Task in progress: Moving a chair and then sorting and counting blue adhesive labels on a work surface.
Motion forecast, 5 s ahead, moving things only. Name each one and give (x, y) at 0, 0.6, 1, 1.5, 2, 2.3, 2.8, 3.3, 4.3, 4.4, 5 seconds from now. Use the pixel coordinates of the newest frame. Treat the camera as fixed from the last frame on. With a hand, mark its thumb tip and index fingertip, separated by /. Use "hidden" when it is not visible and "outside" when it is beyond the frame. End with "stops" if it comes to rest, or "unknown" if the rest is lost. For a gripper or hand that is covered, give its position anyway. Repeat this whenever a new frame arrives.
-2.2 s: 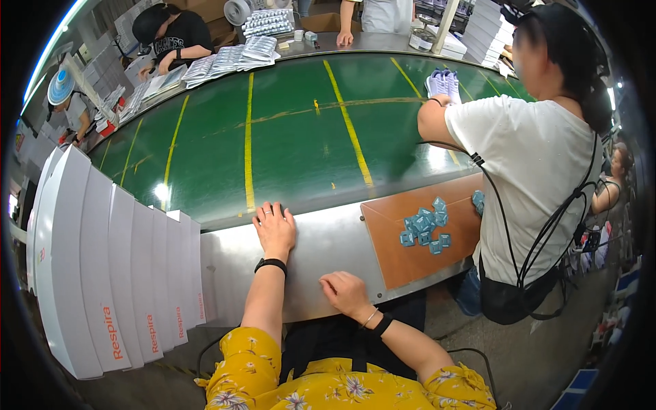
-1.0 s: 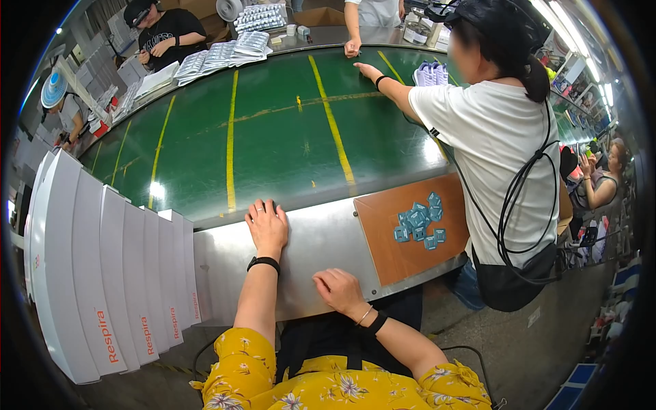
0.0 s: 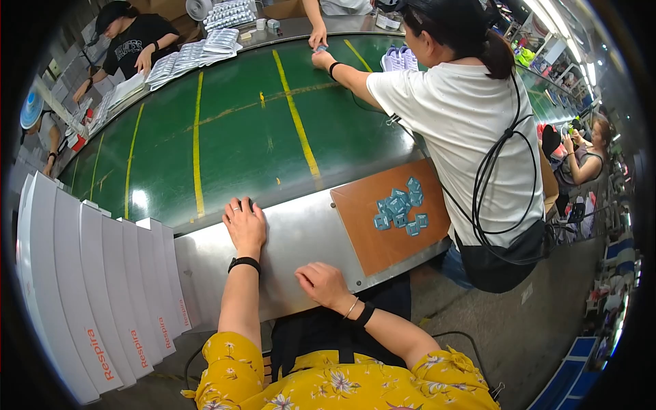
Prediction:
left hand: (255, 207)/(246, 200) (257, 206)/(249, 200) (255, 205)/(248, 199) (256, 206)/(248, 199) (256, 208)/(248, 201) (258, 204)/(251, 197) (283, 268)/(295, 262) (221, 388)/(271, 388) (265, 406)/outside (272, 407)/outside outside

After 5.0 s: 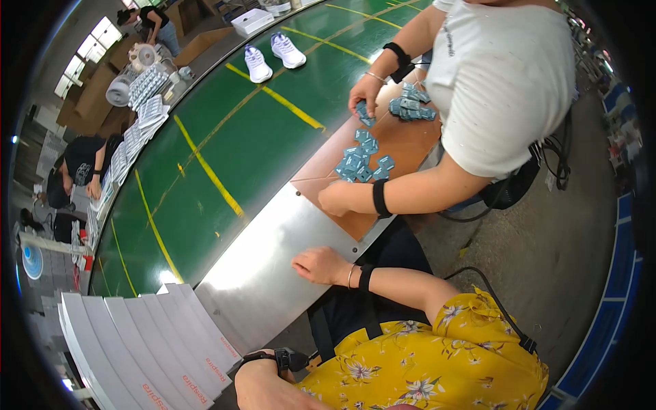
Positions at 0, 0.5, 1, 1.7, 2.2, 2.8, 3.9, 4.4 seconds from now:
pile of small blue packets: (360, 162) (360, 162) (360, 162) (360, 162) (360, 162) (369, 152) (358, 165) (354, 178)
left hand: outside outside outside (303, 236)/(293, 215) (333, 220)/(323, 195) (388, 186)/(359, 150) (379, 183)/(356, 158) (321, 234)/(292, 215)
right hand: (297, 267)/(302, 266) (299, 267)/(302, 266) (299, 268)/(301, 267) (302, 266)/(307, 264) (321, 260)/(319, 256) (370, 140)/(376, 123) (361, 154)/(352, 144) (360, 214)/(358, 225)

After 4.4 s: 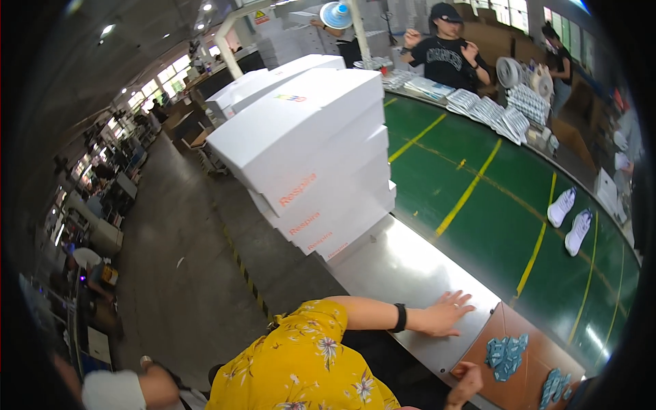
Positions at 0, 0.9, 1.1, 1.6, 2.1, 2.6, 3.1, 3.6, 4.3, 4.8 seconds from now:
left hand: (456, 334)/(472, 306) (419, 315)/(427, 292) (421, 316)/(430, 292) (420, 316)/(428, 293) (419, 316)/(428, 293) (417, 317)/(426, 295) (408, 313)/(417, 291) (407, 312)/(417, 291) unknown
right hand: (474, 367)/(462, 365) (430, 338)/(426, 345) (433, 339)/(430, 346) (432, 339)/(429, 347) (431, 340)/(428, 348) (424, 340)/(423, 348) (416, 337)/(417, 346) stops

